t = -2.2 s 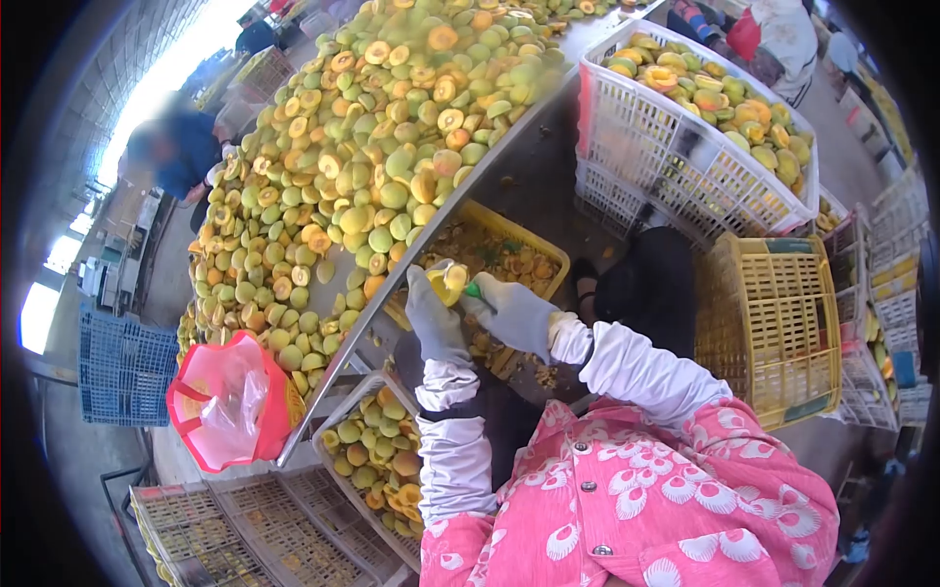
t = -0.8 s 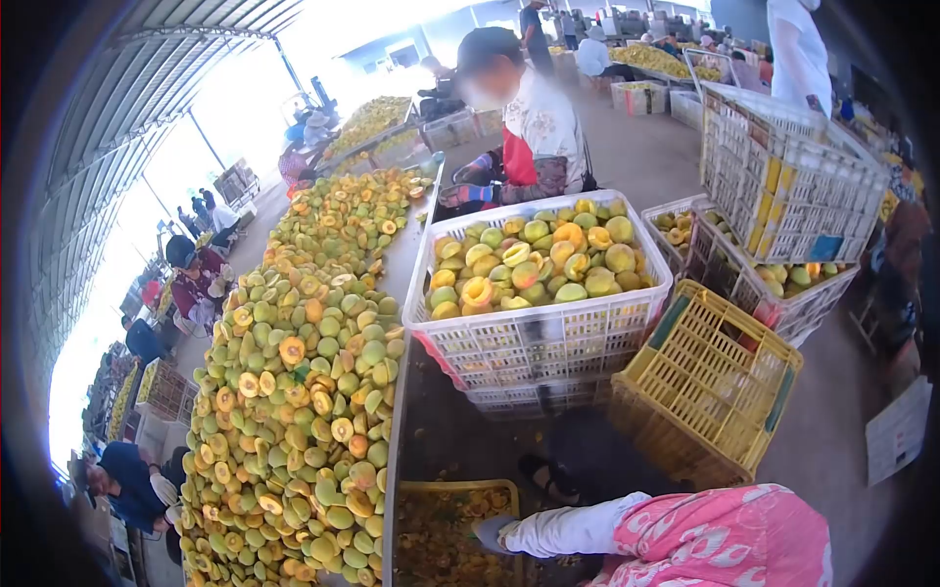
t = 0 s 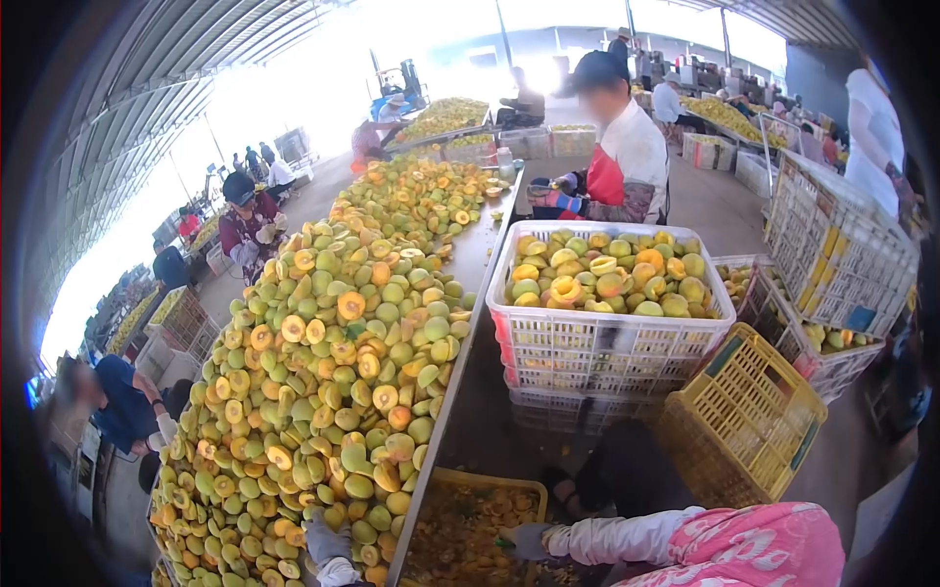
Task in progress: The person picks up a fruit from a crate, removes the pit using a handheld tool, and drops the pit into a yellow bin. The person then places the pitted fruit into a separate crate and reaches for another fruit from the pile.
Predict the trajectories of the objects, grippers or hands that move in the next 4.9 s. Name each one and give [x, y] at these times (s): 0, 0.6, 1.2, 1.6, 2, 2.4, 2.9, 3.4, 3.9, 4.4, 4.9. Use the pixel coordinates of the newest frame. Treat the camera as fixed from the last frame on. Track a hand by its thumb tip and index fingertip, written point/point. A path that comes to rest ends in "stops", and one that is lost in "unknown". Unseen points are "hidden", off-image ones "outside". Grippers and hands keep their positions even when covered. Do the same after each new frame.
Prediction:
green-handled pitting tool: [504, 543] [483, 564] [494, 579] [501, 585] outside outside outside [490, 560] [487, 531] [497, 542] [483, 543]
orange peach half: hidden [376, 565] [465, 581] outside [465, 586] [479, 585] [484, 576] [466, 576] outside hidden hidden
left hand: [348, 529]/[319, 511] [380, 572]/[371, 554] outside/[446, 556] outside/[459, 566] outside/[444, 566] [441, 578]/[483, 567] [444, 578]/[488, 549] [436, 575]/[453, 561] outside outside [339, 568]/[329, 560]
right hand: [501, 550]/[503, 540] [488, 579]/[493, 567] outside/[506, 580] outside/[511, 579] outside outside outside [496, 570]/[501, 558] [489, 536]/[497, 529] [497, 549]/[506, 539] [485, 554]/[494, 551]

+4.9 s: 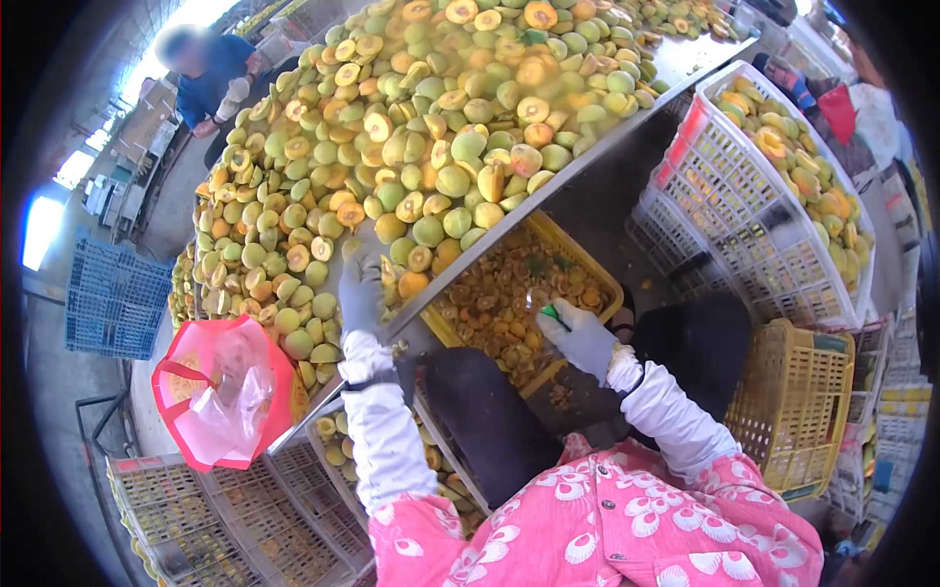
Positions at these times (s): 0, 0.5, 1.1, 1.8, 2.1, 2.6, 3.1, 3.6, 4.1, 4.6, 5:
green-handled pitting tool: [548, 310] [544, 350] [559, 381] [576, 413] [560, 387] [549, 320] [573, 312] [550, 340] [531, 402] [540, 418] [553, 425]
yellow-green peach half: hidden [517, 329] [552, 373] [565, 378] [551, 357] hidden hidden hidden hidden hidden hidden
yellow-orange peach half: hidden hidden hidden hidden hidden hidden hidden hidden [499, 395] [508, 415] [538, 432]
left hand: [378, 261]/[371, 249] [477, 313]/[514, 287] [512, 363]/[560, 317] [560, 349]/[592, 350] [542, 330]/[577, 338] [366, 414]/[358, 412] [412, 212]/[410, 187] [380, 271]/[368, 266] [480, 397]/[487, 373] [456, 409]/[510, 371] [497, 431]/[534, 389]
right hand: [542, 323]/[550, 326] [538, 363]/[530, 363] [552, 396]/[540, 370] [578, 405]/[580, 460] [567, 365]/[581, 416] [548, 316]/[542, 352] [556, 316]/[559, 329] [537, 350]/[543, 356] [519, 416]/[520, 415] [529, 436]/[540, 416] [541, 446]/[536, 438]

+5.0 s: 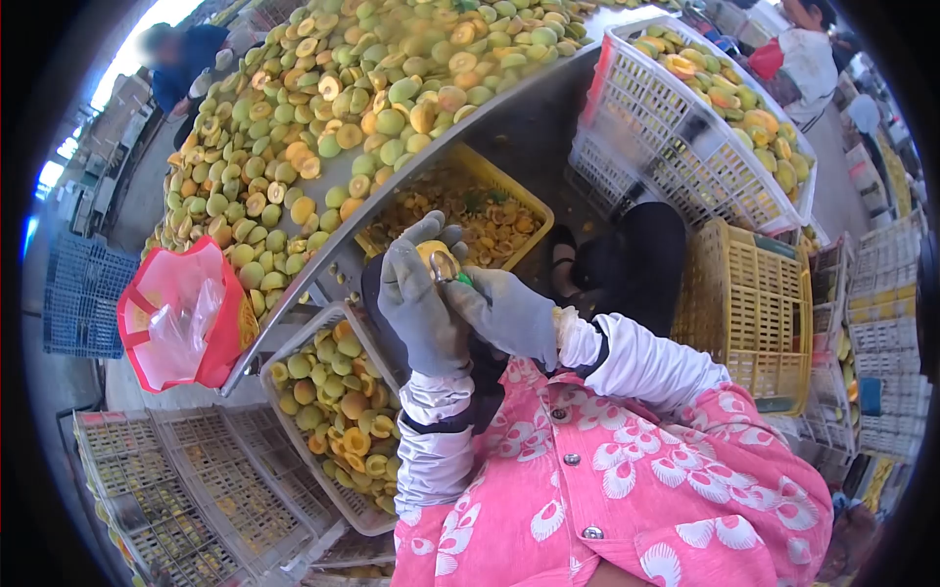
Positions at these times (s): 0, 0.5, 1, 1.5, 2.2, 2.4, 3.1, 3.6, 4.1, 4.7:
green-handled pitting tool: [461, 277] [465, 273] [463, 243] [461, 214] [478, 252] [488, 252] [464, 227] [471, 250] [490, 251] [493, 247]
yellow-orange peach half: [435, 260] [457, 250] [458, 222] [441, 201] hidden hidden hidden hidden hidden hidden
yellow-green peach half: hidden hidden hidden hidden hidden hidden [432, 198] [454, 222] [476, 225] [486, 217]
left hand: [391, 246]/[431, 224] [431, 224]/[465, 229] [420, 196]/[462, 198] [419, 181]/[426, 178] [321, 291]/[313, 292] [359, 172]/[340, 161] [393, 177]/[439, 166] [412, 201]/[448, 185] [452, 189]/[483, 203] [465, 174]/[499, 196]
right hand: [447, 292]/[449, 301] [468, 275]/[492, 332] [469, 231]/[488, 277] [457, 224]/[469, 222] [471, 256]/[481, 255] [478, 254]/[490, 254] [455, 231]/[459, 235] [457, 253]/[460, 245] [479, 253]/[480, 302] [481, 246]/[489, 291]

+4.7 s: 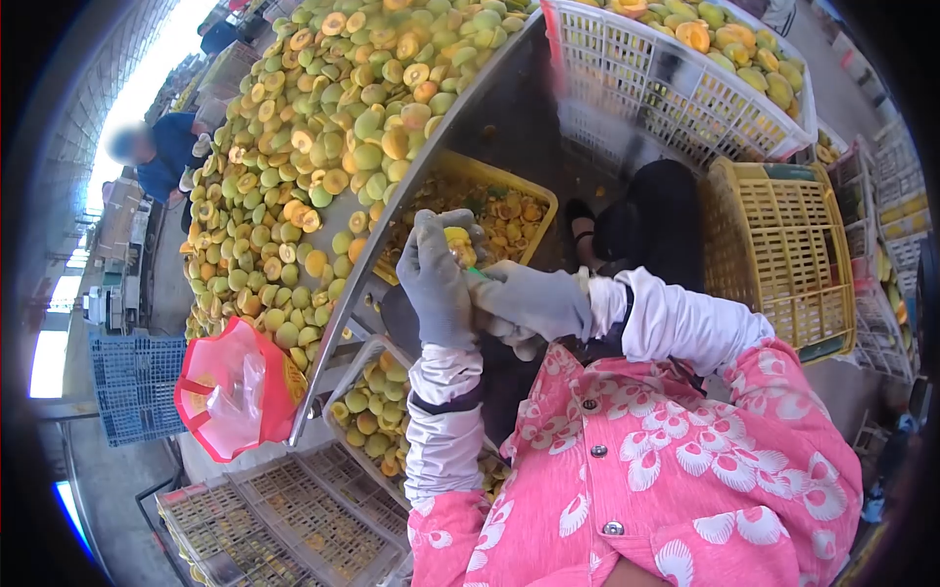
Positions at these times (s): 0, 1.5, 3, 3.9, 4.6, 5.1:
green-handled pitting tool: [474, 273] [520, 243] [461, 286] [443, 320] [466, 250] [506, 244]
orange peach half: [316, 263] hidden [429, 281] [426, 301] [414, 270] [364, 359]
left hand: [421, 214]/[467, 219] [320, 261]/[300, 265] [386, 266]/[419, 232] [392, 280]/[425, 268] [377, 263]/[403, 242] [377, 343]/[368, 339]
right hand: [461, 277]/[483, 315] [523, 253]/[528, 237] [450, 299]/[461, 298] [441, 323]/[477, 362] [456, 261]/[466, 266] [500, 247]/[513, 239]

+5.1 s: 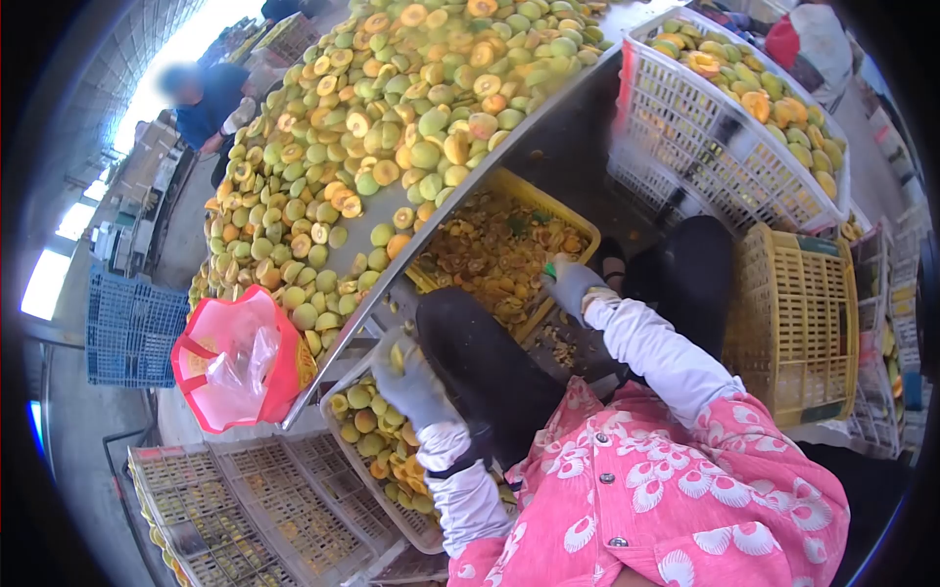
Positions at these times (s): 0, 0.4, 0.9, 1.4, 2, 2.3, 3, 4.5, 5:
green-handled pitting tool: [549, 270] [527, 280] [545, 261] [512, 260] [513, 300] [530, 321] [563, 310] [508, 271] [509, 309]
yellow-orange peach half: hidden hidden hidden [482, 246] [508, 280] [515, 279] hidden hidden hidden
yellow peach half: hidden hidden hidden hidden hidden hidden hidden [482, 246] [482, 296]
left hand: [411, 343]/[401, 337] [371, 291]/[359, 281] [373, 212]/[371, 213] [443, 232]/[486, 213] [470, 269]/[502, 246] [483, 266]/[526, 247] [457, 463]/[452, 463] [459, 222]/[481, 216] [434, 287]/[473, 258]
right hand: [543, 271]/[556, 266] [521, 287]/[531, 287] [539, 264]/[538, 273] [503, 266]/[505, 266] [517, 302]/[531, 350] [529, 291]/[547, 344] [543, 277]/[547, 304] [502, 283]/[511, 280] [498, 320]/[507, 313]

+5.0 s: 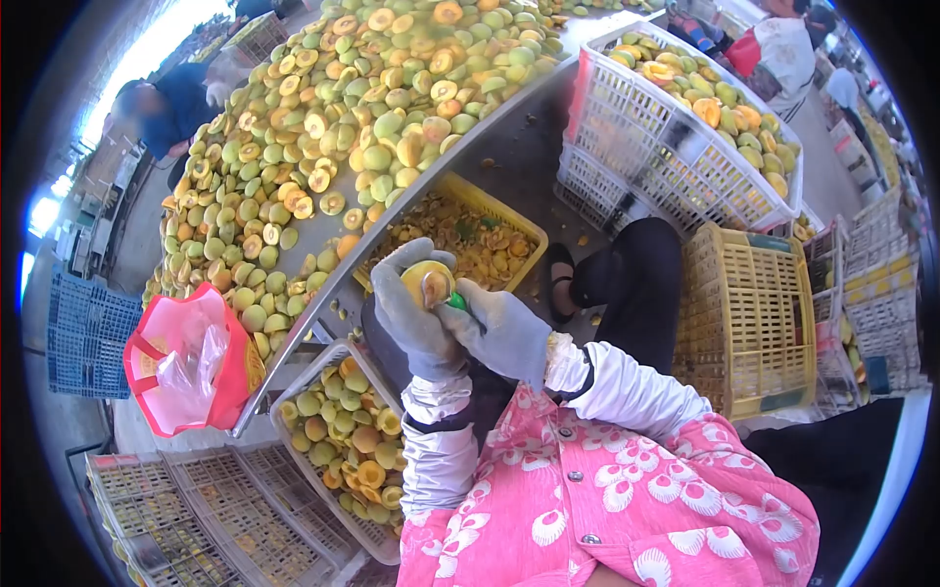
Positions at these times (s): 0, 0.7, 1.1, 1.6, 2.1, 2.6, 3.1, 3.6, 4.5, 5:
green-handled pitting tool: [455, 299] [465, 317] [480, 301] [481, 247] [493, 245] [493, 256] [434, 231] [456, 257] [478, 307] [482, 307]
yellow peach half: [427, 283] [456, 282] [473, 262] [441, 254] hidden hidden hidden hidden hidden hidden
pale green peach half: hidden hidden hidden hidden hidden hidden [381, 199] [427, 238] [459, 283] [473, 283]
left hand: [380, 272]/[419, 247] [420, 232]/[464, 262] [446, 216]/[478, 248] [412, 225]/[447, 230] [341, 373]/[338, 373] [323, 204]/[311, 210] [381, 187]/[381, 177] [415, 222]/[420, 203] [429, 241]/[469, 253] [458, 249]/[484, 264]
right hand: [444, 309]/[453, 305] [466, 304]/[481, 362] [474, 282]/[489, 324] [470, 257]/[471, 274] [488, 250]/[504, 248] [484, 263]/[490, 265] [429, 239]/[433, 252] [444, 263]/[451, 272] [462, 312]/[473, 363] [477, 312]/[493, 348]

